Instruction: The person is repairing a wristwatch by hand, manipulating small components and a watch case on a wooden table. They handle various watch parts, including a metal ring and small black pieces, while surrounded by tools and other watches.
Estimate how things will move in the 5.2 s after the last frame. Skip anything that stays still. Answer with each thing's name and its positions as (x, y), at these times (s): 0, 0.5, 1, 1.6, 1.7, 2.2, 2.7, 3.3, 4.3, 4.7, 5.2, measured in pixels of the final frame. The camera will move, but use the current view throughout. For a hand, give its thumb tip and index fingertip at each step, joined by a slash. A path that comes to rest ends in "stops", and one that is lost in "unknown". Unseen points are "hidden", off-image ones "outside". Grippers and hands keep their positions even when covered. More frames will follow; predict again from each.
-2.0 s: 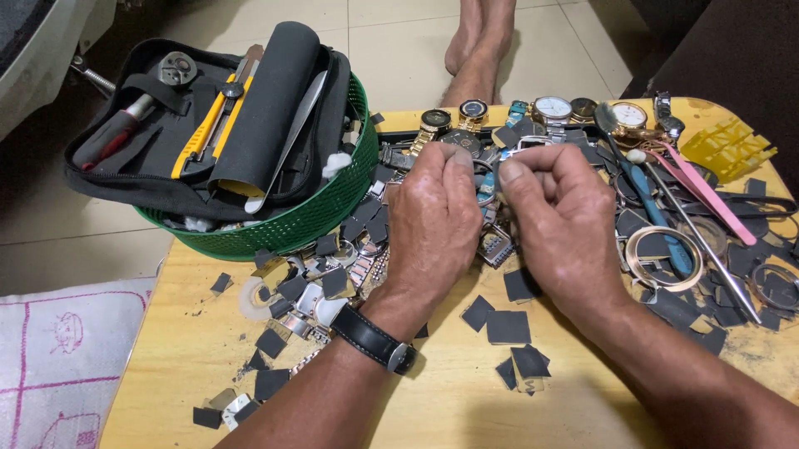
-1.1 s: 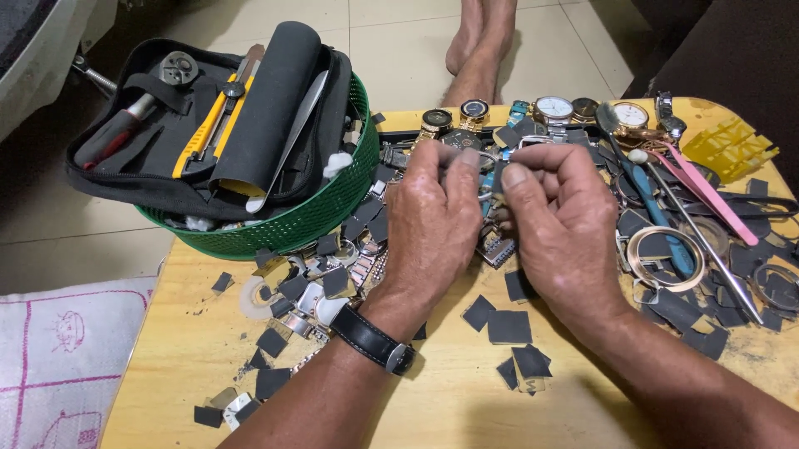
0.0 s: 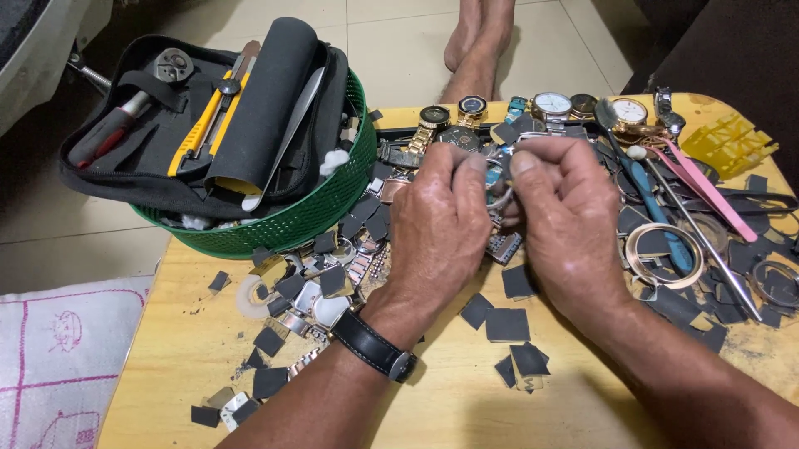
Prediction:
silver metal watch ring: (492, 182) (484, 185) (486, 167) (463, 178) (496, 176) (512, 206) (504, 195) (500, 206) (495, 201) (499, 203) (492, 204)
small black sandpaper piece: (511, 166) (502, 172) (501, 176) (509, 176) (496, 177) (522, 169) (550, 160) (515, 185) (519, 185) (507, 182) (494, 195)
left hand: (475, 164)/(478, 176) (470, 166)/(474, 181) (469, 147)/(474, 157) (439, 158)/(439, 171) (465, 151)/(473, 167) (486, 188)/(491, 195) (481, 179)/(487, 186) (480, 185)/(486, 196) (480, 178)/(487, 189) (486, 180)/(493, 199) (475, 178)/(481, 195)
right hand: (517, 169)/(517, 152) (509, 171)/(510, 159) (509, 180)/(505, 165) (527, 170)/(527, 153) (506, 172)/(509, 159) (557, 162)/(558, 152) (569, 158)/(578, 141) (525, 186)/(521, 171) (535, 182)/(527, 166) (519, 180)/(506, 165) (508, 193)/(507, 165)

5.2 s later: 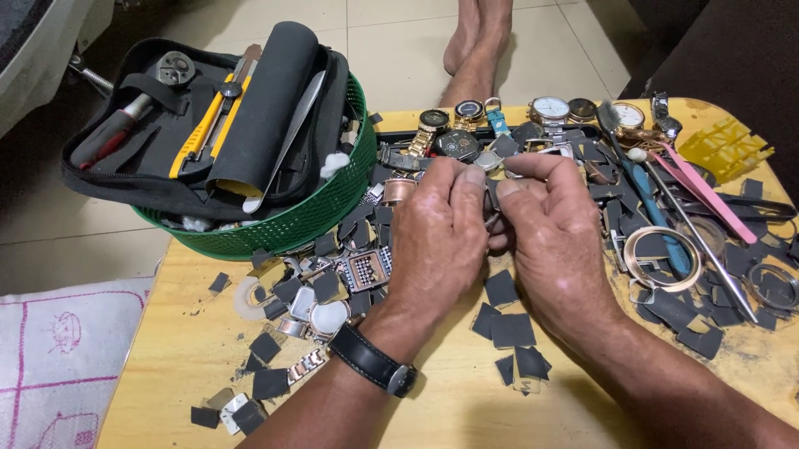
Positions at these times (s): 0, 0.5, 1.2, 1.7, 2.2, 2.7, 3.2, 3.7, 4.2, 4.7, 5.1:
small black sandpaper piece: (492, 195) (503, 181) (509, 179) (498, 185) (504, 186) (500, 184) (504, 188) (503, 193) (502, 194) (506, 189) (506, 199)
right hand: (506, 192)/(505, 164) (514, 180)/(512, 162) (516, 177)/(515, 159) (512, 181)/(500, 163) (514, 179)/(503, 164) (509, 177)/(504, 165) (511, 173)/(506, 165) (510, 176)/(505, 166) (509, 176)/(506, 160) (519, 172)/(508, 168) (513, 178)/(503, 159)

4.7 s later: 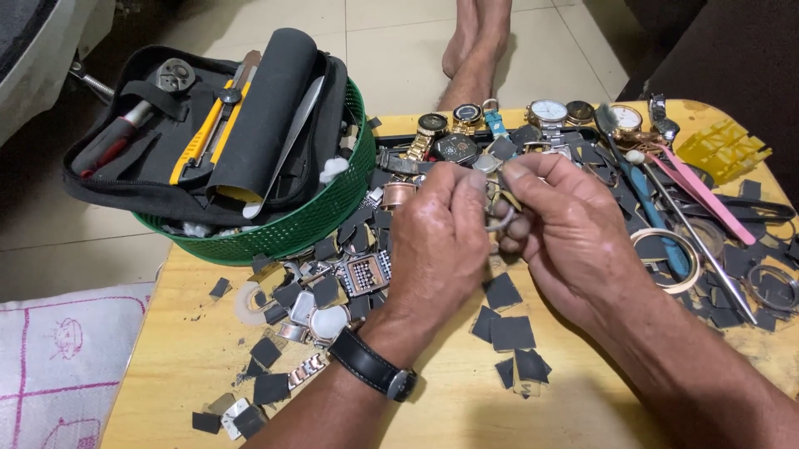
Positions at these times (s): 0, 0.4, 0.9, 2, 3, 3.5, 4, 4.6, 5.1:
silver metal watch ring: (496, 205) (480, 196) (490, 200) (491, 200) (502, 212) (489, 202) stops

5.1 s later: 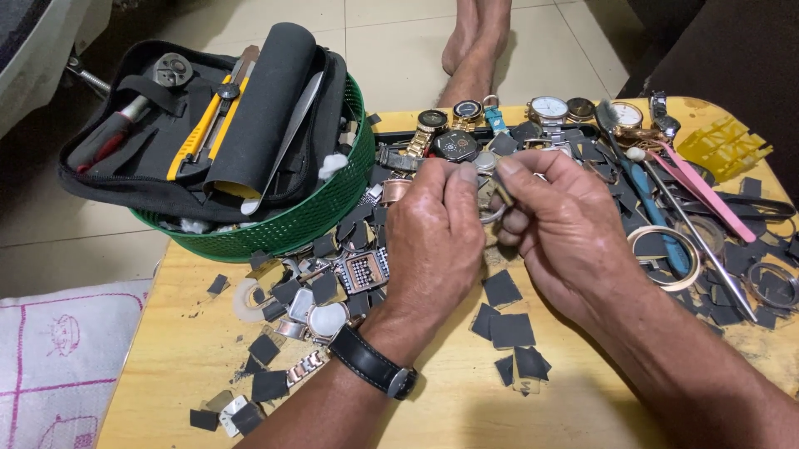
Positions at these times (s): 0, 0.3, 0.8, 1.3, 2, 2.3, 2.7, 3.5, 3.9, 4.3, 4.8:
left hand: (466, 174)/(474, 191) (461, 170)/(466, 187) (472, 173)/(473, 185) (463, 170)/(467, 184) (486, 177)/(485, 190) (488, 175)/(486, 188) (475, 171)/(474, 182) (482, 170)/(481, 184) stops
right hand: (510, 169)/(505, 166) (508, 173)/(503, 167) (510, 168)/(502, 164) (499, 182)/(499, 165) (521, 171)/(509, 163) (522, 171)/(509, 162) (514, 175)/(497, 164) (519, 165)/(500, 165) (517, 172)/(503, 161) stops

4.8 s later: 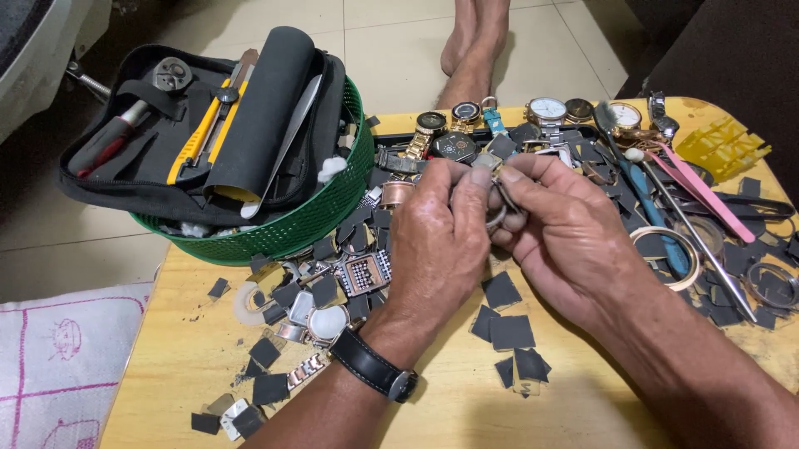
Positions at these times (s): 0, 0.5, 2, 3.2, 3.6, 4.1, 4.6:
silver metal watch ring: (489, 203) (491, 202) (481, 202) (485, 201) (481, 198) stops
left hand: (483, 177)/(482, 193) (481, 174)/(481, 196) (475, 175)/(474, 188) (477, 176)/(477, 192) (474, 174)/(474, 185) (467, 171)/(468, 185) (474, 172)/(471, 189)
right hand: (517, 175)/(504, 164) (518, 173)/(506, 169) (500, 186)/(486, 184) (511, 182)/(507, 169) (513, 186)/(504, 175) (510, 188)/(500, 184) (514, 190)/(518, 175)

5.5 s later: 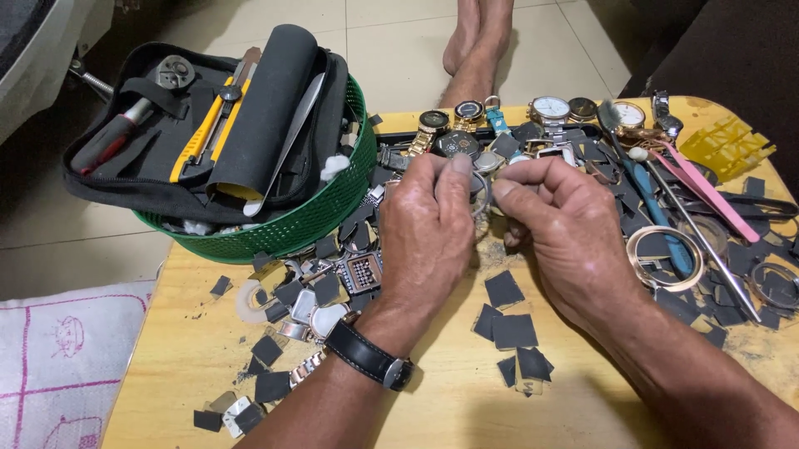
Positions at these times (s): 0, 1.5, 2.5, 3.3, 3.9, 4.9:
silver metal watch ring: (474, 195) (491, 181) (493, 203) (492, 194) (493, 199) (495, 201)
small black sandpaper piece: hidden (510, 177) (505, 197) (508, 199) (506, 203) (511, 193)
left hand: (463, 167)/(466, 187) (495, 190)/(494, 208) (490, 231)/(497, 235) (490, 222)/(496, 216) (492, 215)/(495, 230) (483, 212)/(485, 232)
right hand: (502, 195)/(500, 182) (518, 178)/(519, 163) (520, 195)/(538, 161) (517, 203)/(532, 173) (520, 205)/(536, 168) (526, 191)/(546, 158)

